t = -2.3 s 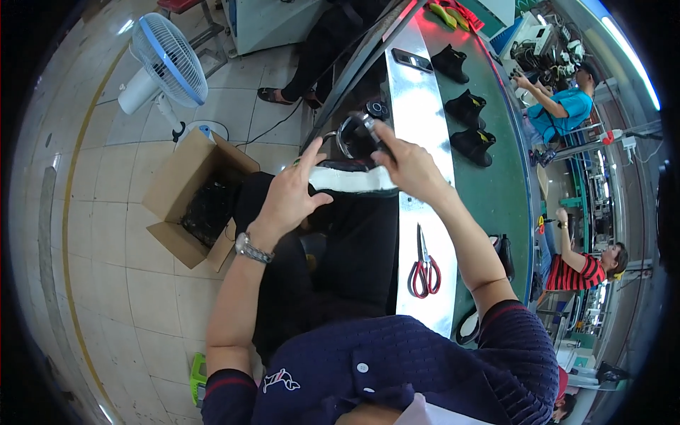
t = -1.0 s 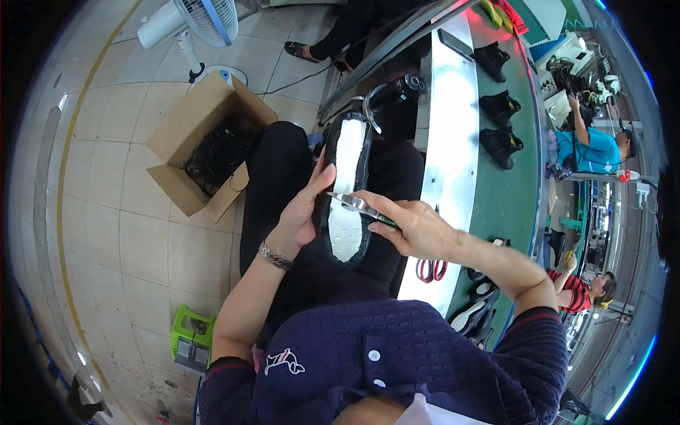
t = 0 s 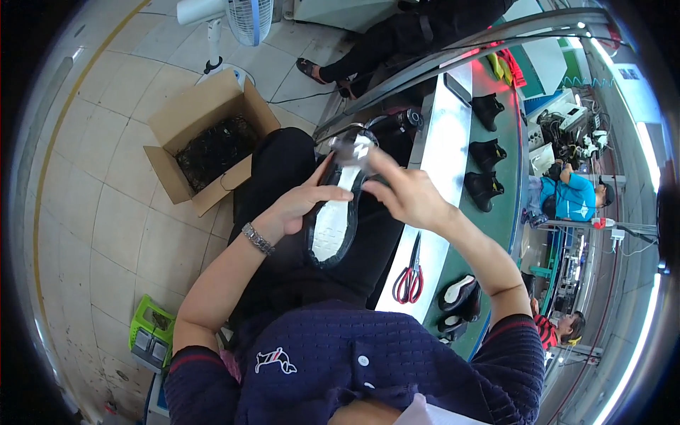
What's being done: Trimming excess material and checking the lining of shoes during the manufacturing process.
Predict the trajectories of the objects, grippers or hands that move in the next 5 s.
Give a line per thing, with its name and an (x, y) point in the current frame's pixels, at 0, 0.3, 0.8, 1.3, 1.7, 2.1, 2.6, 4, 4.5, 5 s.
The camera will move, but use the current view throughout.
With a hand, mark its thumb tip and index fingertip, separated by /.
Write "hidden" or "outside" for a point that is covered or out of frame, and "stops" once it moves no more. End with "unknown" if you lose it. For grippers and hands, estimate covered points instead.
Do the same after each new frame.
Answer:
black ankle boot with white insole: (338, 202) (340, 198) (348, 199) (339, 200) (339, 199) (339, 198) (329, 197) (440, 228) (471, 264) (471, 264)
black ankle boot with white insole: (483, 189) (483, 189) (483, 189) (483, 189) (483, 189) (483, 189) (483, 189) (483, 189) (483, 189) (484, 212)
green-handled lasting pliers: (367, 163) (354, 189) (365, 226) (351, 210) (343, 209) (344, 220) (365, 190) (433, 227) stops
left hand: (349, 195)/(336, 161) (344, 215)/(330, 164) (326, 198)/(331, 178) (339, 226)/(322, 175) (318, 220)/(319, 186) (337, 242)/(318, 186) (330, 253)/(322, 193) (426, 273)/(431, 184) (389, 258)/(384, 204) (358, 250)/(356, 216)
right hand: (368, 188)/(362, 144) (359, 210)/(343, 167) (393, 230)/(342, 226) (365, 226)/(336, 195) (357, 229)/(332, 193) (347, 236)/(330, 195) (361, 207)/(354, 151) (414, 254)/(415, 240) (482, 207)/(487, 206) (493, 214)/(487, 217)

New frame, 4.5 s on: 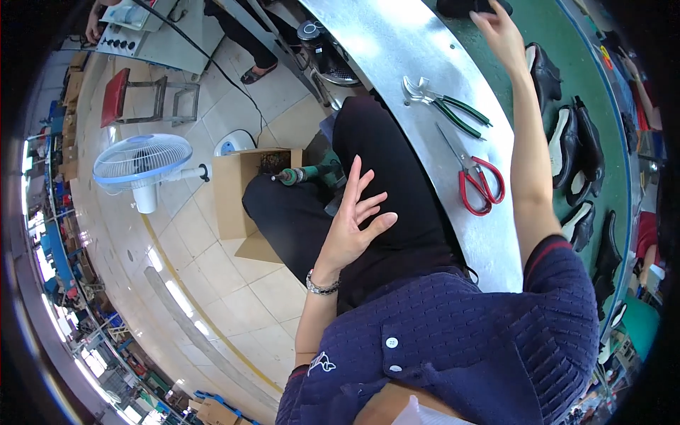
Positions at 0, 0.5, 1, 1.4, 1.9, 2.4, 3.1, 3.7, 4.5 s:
black ankle boot with white insole: (467, 7) (482, 23) (395, 201) (349, 207) (283, 234) (313, 209) (309, 210) (310, 210) (306, 217)
green-handled lasting pliers: (443, 103) (443, 103) (443, 103) (443, 103) (438, 100) (345, 158) (302, 171) (232, 181) (423, 69)
black zip tie: hidden hidden hidden hidden (247, 230) (280, 195) (276, 193) (274, 192) (267, 200)
left hand: (396, 219)/(354, 160) (369, 228)/(351, 189) (396, 255)/(352, 159) (368, 260)/(319, 194) (252, 241)/(271, 220) (279, 204)/(267, 188) (256, 188)/(250, 173) (255, 189)/(250, 177) (247, 195)/(245, 176)
right hand: (475, 15)/(482, 6) (498, 9)/(498, 16) (379, 114)/(399, 127) (336, 143)/(337, 135) (445, 109)/(442, 88) (358, 174)/(338, 135) (312, 176)/(285, 146) (264, 176)/(215, 159) (431, 87)/(430, 57)

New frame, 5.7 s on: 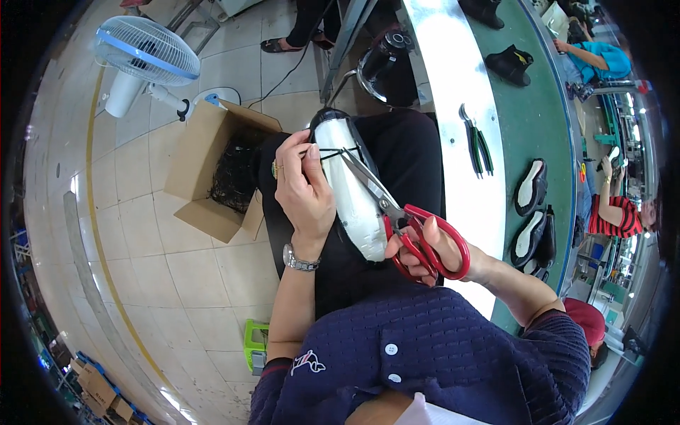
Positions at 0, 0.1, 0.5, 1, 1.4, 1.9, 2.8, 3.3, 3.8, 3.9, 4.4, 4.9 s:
black ankle boot with white insole: (352, 186) (352, 187) (351, 184) (352, 188) (352, 188) (374, 107) (386, 121) (377, 112) stops
green-handled lasting pliers: (475, 140) (475, 140) (475, 140) (475, 140) (475, 140) (472, 132) (432, 130) (440, 106) (437, 101) (440, 90) (422, 103) (419, 88)
red-handled scissors: (404, 220) (407, 223) (408, 223) (444, 206) (475, 210) (474, 216) stops
black zip tie: (334, 152) (335, 152) (346, 150) (92, 171) hidden hidden hidden hidden hidden hidden hidden hidden
left hand: (311, 148)/(311, 148) (313, 146)/(312, 146) (328, 152)/(325, 150) (89, 321)/(88, 296) (321, 177)/(290, 124) (385, 86)/(380, 72) (392, 147)/(390, 100) (391, 134)/(387, 99) (391, 133)/(384, 99) (392, 131)/(385, 98) (393, 132)/(386, 99) (372, 139)/(368, 97)
right hand: (436, 218)/(392, 255) (435, 226)/(398, 256) (406, 223)/(411, 262) (424, 231)/(422, 229) (476, 213)/(485, 205) (467, 124)/(463, 120) (426, 148)/(424, 118) (432, 111)/(424, 73) (429, 108)/(425, 79) (433, 102)/(429, 68) (423, 116)/(411, 77) (413, 113)/(408, 66)

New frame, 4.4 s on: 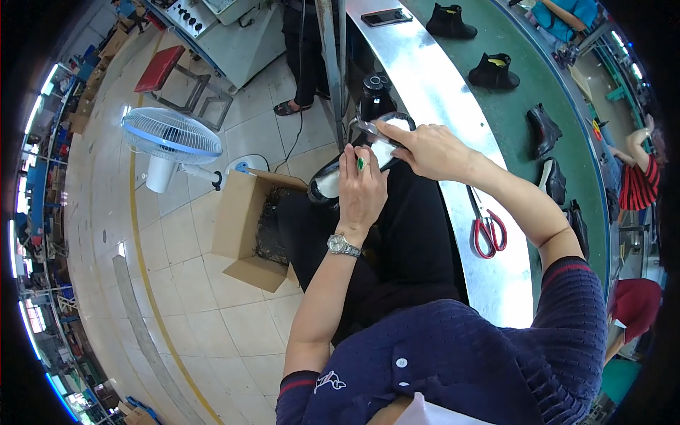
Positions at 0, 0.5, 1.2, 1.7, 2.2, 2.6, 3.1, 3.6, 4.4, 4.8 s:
black ankle boot with white insole: (360, 159) (362, 157) (369, 151) (365, 150) (360, 219) (330, 232) (349, 227) (346, 229) (356, 225) (355, 225)
green-handled lasting pliers: (391, 141) (379, 130) (368, 158) (354, 168) (391, 194) (336, 238) (357, 244) (316, 240) (335, 192) (330, 206)
left hand: (383, 171)/(366, 145) (366, 183)/(350, 149) (371, 181)/(347, 152) (350, 197)/(326, 164) (357, 232)/(319, 206) (303, 250)/(310, 259) (313, 242)/(335, 227) (333, 228)/(334, 209) (341, 215)/(331, 191) (350, 223)/(333, 192)
right hand: (399, 151)/(378, 120) (385, 153)/(368, 113) (378, 166)/(358, 133) (360, 181)/(344, 141) (394, 208)/(381, 183) (357, 247)/(332, 221) (386, 249)/(347, 234) (355, 235)/(305, 223) (363, 192)/(324, 179) (360, 199)/(313, 191)

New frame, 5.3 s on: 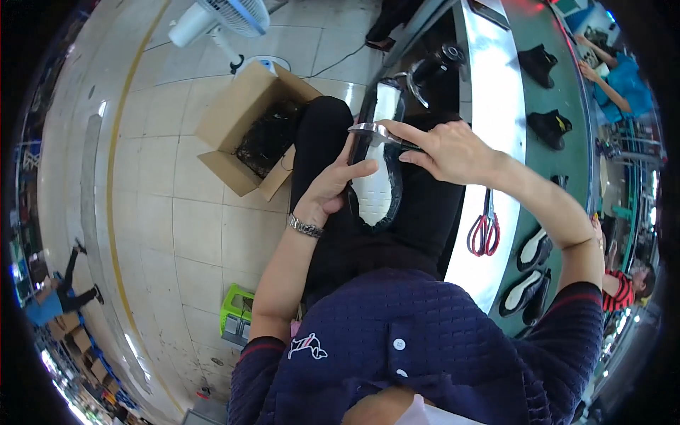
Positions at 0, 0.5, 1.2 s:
green-handled lasting pliers: (391, 138) (394, 199) (376, 189)
left hand: (374, 158)/(366, 129) (347, 162)/(370, 148) (383, 197)/(383, 175)
right hand: (410, 156)/(385, 120) (433, 193)/(380, 186) (418, 189)/(366, 164)

